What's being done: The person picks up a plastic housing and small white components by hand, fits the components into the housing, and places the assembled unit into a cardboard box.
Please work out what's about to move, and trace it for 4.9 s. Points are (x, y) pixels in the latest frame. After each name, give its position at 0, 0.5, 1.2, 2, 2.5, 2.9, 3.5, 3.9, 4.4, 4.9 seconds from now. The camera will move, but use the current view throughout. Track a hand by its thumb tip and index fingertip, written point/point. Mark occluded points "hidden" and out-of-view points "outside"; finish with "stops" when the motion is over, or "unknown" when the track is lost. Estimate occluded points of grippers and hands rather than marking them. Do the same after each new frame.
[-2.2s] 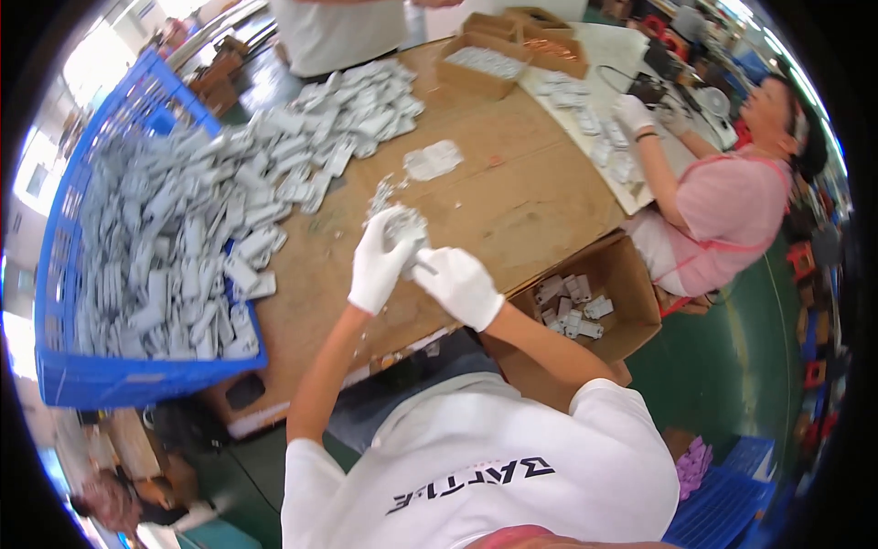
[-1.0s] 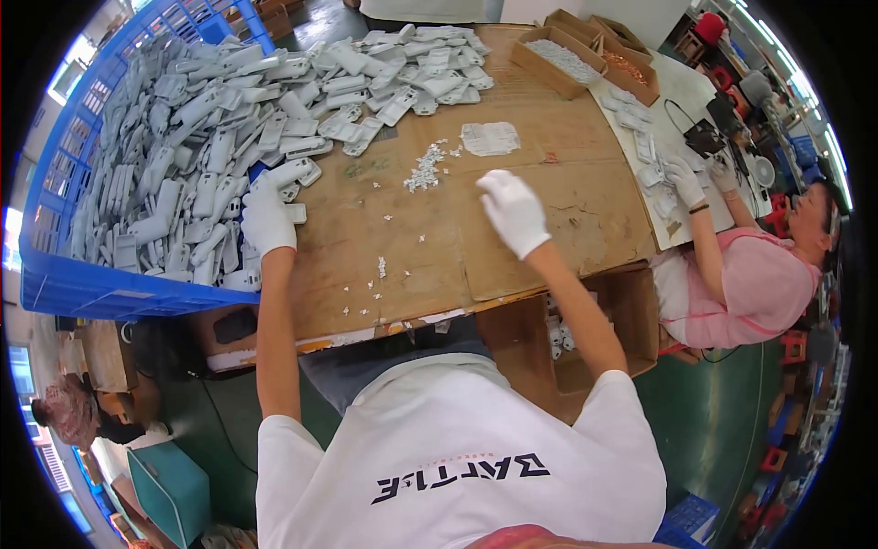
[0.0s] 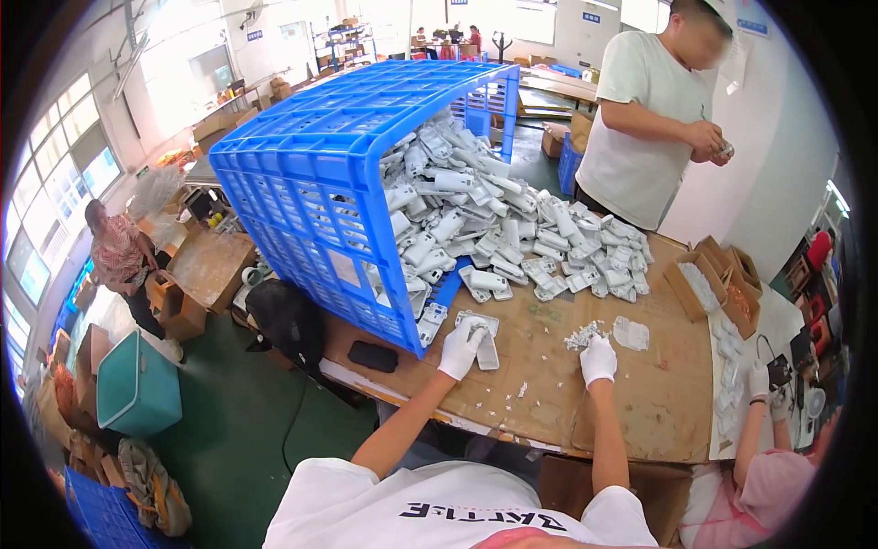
white plastic housing: (486, 350) (488, 355) (501, 386) (515, 397) (518, 397) (514, 399) (520, 396) (525, 386) (529, 395) (533, 399)
left hand: (481, 330)/(480, 325) (492, 356)/(481, 329) (504, 384)/(505, 363) (514, 398)/(519, 379) (518, 401)/(529, 376) (510, 395)/(520, 374) (514, 392)/(524, 376) (516, 390)/(527, 364) (520, 399)/(532, 376) (529, 403)/(541, 380)
right hand: (587, 347)/(592, 346) (588, 351)/(589, 348) (510, 380)/(513, 375) (520, 389)/(522, 372) (522, 390)/(520, 383) (521, 391)/(524, 376) (522, 390)/(520, 377) (528, 387)/(528, 370) (527, 390)/(526, 384) (533, 396)/(538, 384)

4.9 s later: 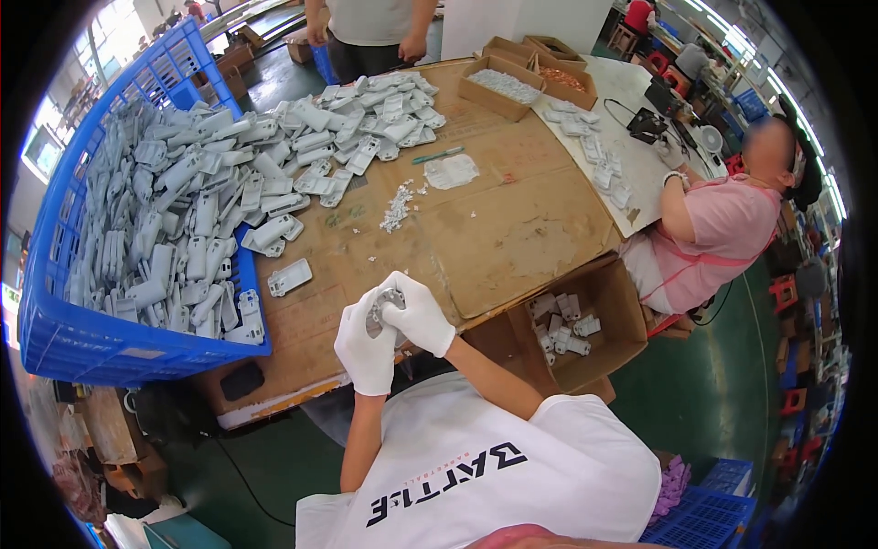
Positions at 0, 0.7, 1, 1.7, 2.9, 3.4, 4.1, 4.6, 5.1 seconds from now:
white plastic housing: (387, 310) (577, 150) hidden hidden hidden hidden hidden hidden hidden
white plastic housing: (289, 277) (290, 276) (308, 304) (331, 290) (355, 290) (355, 295) (363, 292) (431, 249) (577, 148)
left hand: (386, 317)/(376, 289) (325, 277)/(294, 263) (312, 308)/(297, 299) (329, 290)/(315, 272) (356, 288)/(345, 275) (357, 292)/(346, 279) (369, 294)/(357, 277) (432, 258)/(426, 232) (284, 226)/(267, 208)
right hand: (386, 306)/(381, 292) (568, 153)/(570, 148) (472, 167)/(479, 158) (402, 219)/(403, 217) (361, 279)/(347, 271) (365, 283)/(352, 276) (368, 283)/(359, 278) (436, 267)/(441, 253) (559, 154)/(562, 152)

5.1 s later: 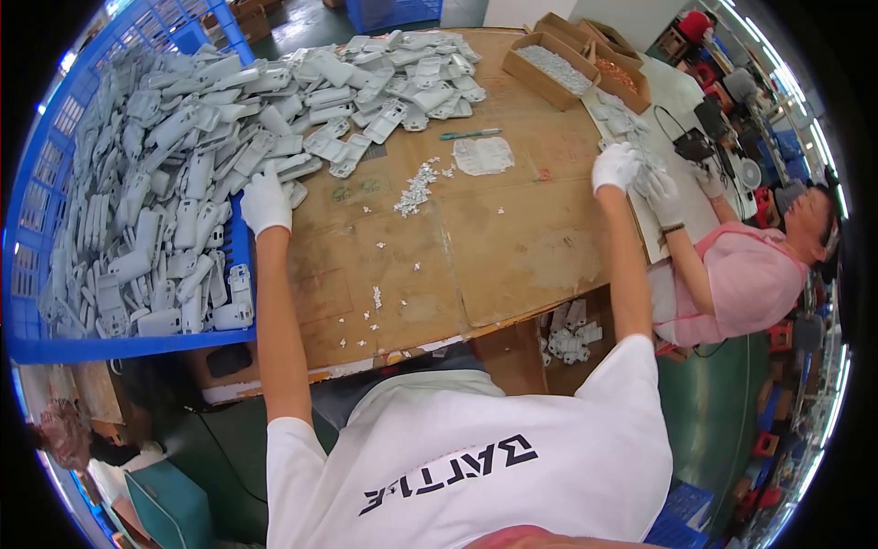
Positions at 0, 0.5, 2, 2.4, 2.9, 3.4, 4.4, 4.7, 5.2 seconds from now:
white plastic housing: (280, 194) (277, 196) (360, 278) (355, 284) (357, 290) (357, 295) (364, 283) (378, 274) (458, 239)
left hand: (287, 187)/(271, 166) (269, 188)/(264, 171) (369, 264)/(356, 241) (369, 267)/(359, 246) (372, 267)/(368, 245) (367, 263)/(363, 245) (381, 273)/(369, 241) (389, 270)/(379, 237) (452, 242)/(441, 206)
right hand: (602, 155)/(605, 153) (420, 209)/(422, 204) (370, 255)/(369, 243) (378, 255)/(366, 236) (383, 258)/(372, 240) (385, 266)/(373, 243) (385, 258)/(375, 244) (394, 255)/(382, 242) (456, 258)/(468, 234)

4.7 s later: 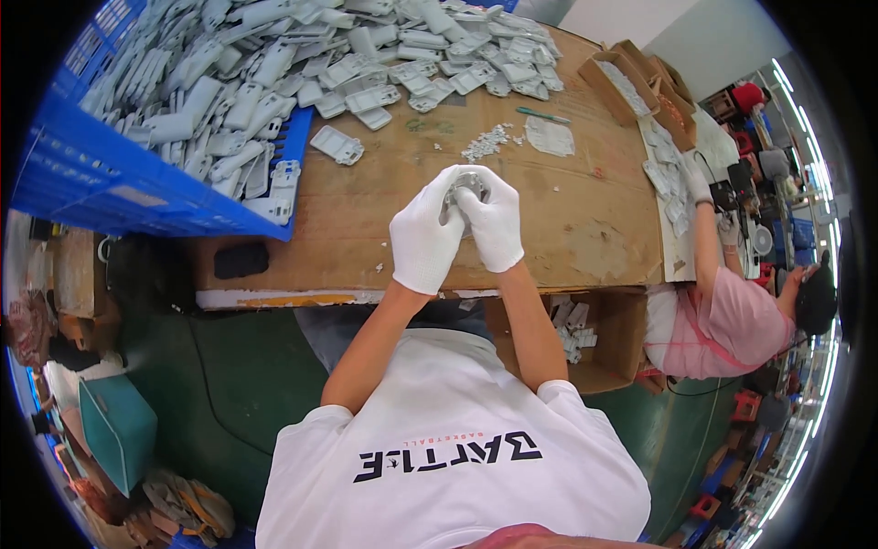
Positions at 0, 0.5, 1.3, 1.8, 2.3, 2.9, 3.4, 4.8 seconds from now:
white plastic housing: (465, 195) (516, 197) hidden hidden hidden hidden hidden hidden
white plastic housing: (338, 145) (338, 145) (367, 164) (395, 173) (439, 194) (445, 207) (457, 196) (653, 171)
white plastic housing: hidden hidden hidden (369, 99) (369, 99) (369, 99) (369, 99) (391, 90)
left hand: (453, 205)/(456, 170) (510, 201)/(507, 167) (350, 178)/(351, 153) (396, 176)/(388, 159) (438, 196)/(431, 167) (439, 194)/(436, 184) (445, 197)/(444, 178) (428, 105)/(421, 81)
right hand: (460, 194)/(450, 179) (508, 218)/(525, 199) (493, 158)/(498, 154) (495, 148)/(495, 148) (446, 177)/(448, 168) (452, 194)/(443, 174) (458, 188)/(449, 170) (632, 170)/(649, 165)

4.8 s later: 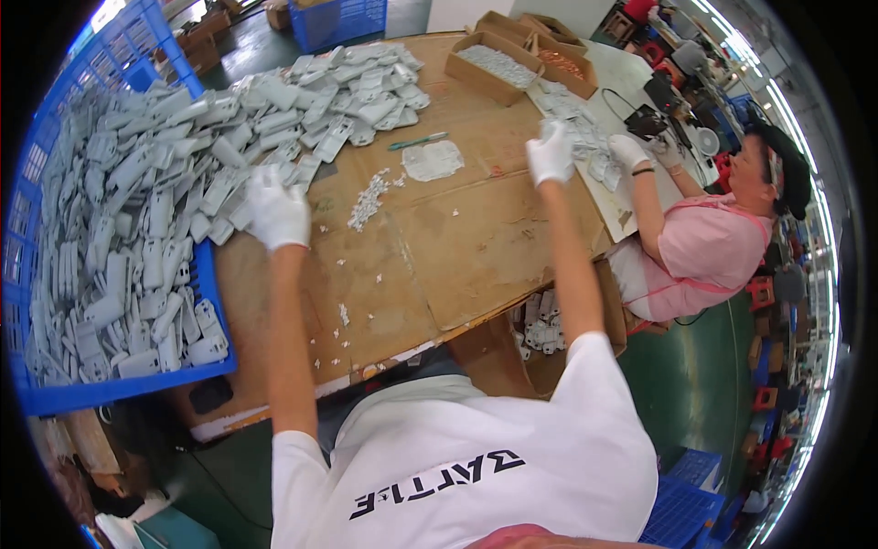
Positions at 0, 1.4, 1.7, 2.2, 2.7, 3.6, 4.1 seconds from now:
white plastic housing: (255, 200) (330, 290) (333, 290) (338, 293) (340, 295) (556, 131) hidden
white plastic housing: (235, 253) (235, 253) (235, 253) (235, 253) (235, 253) (253, 227) (276, 258)
left hand: (303, 187)/(287, 167) (348, 273)/(338, 254) (348, 271)/(338, 253) (344, 273)/(341, 259) (347, 276)/(337, 251) (285, 225)/(263, 211) (262, 256)/(251, 242)
right hand: (535, 146)/(550, 132) (351, 262)/(347, 256) (348, 253)/(344, 241) (358, 266)/(341, 248) (356, 266)/(333, 243) (544, 140)/(554, 125) (371, 231)/(366, 226)

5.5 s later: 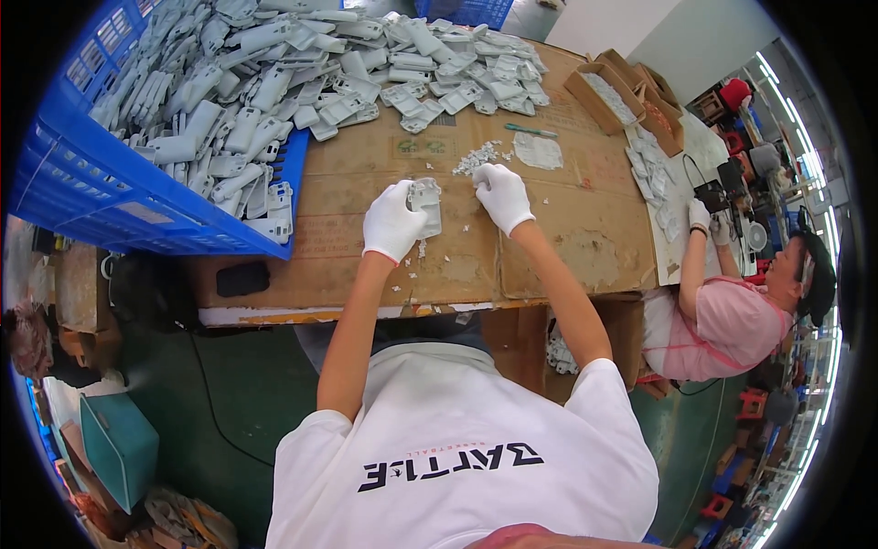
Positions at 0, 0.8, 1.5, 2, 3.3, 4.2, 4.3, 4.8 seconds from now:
white plastic housing: (424, 207) (411, 216) (432, 226) (434, 228) (440, 237) (461, 229) (464, 227) (478, 220)
left hand: (415, 209)/(414, 190) (406, 219)/(402, 203) (428, 230)/(425, 211) (435, 225)/(431, 211) (436, 227)/(440, 218) (456, 223)/(462, 213) (457, 223)/(463, 214) (468, 224)/(477, 215)
right hand: (482, 184)/(479, 182) (470, 175)/(472, 174) (453, 215)/(450, 208) (445, 217)/(443, 210) (447, 226)/(441, 205) (479, 239)/(478, 205) (480, 240)/(480, 208) (489, 239)/(492, 209)

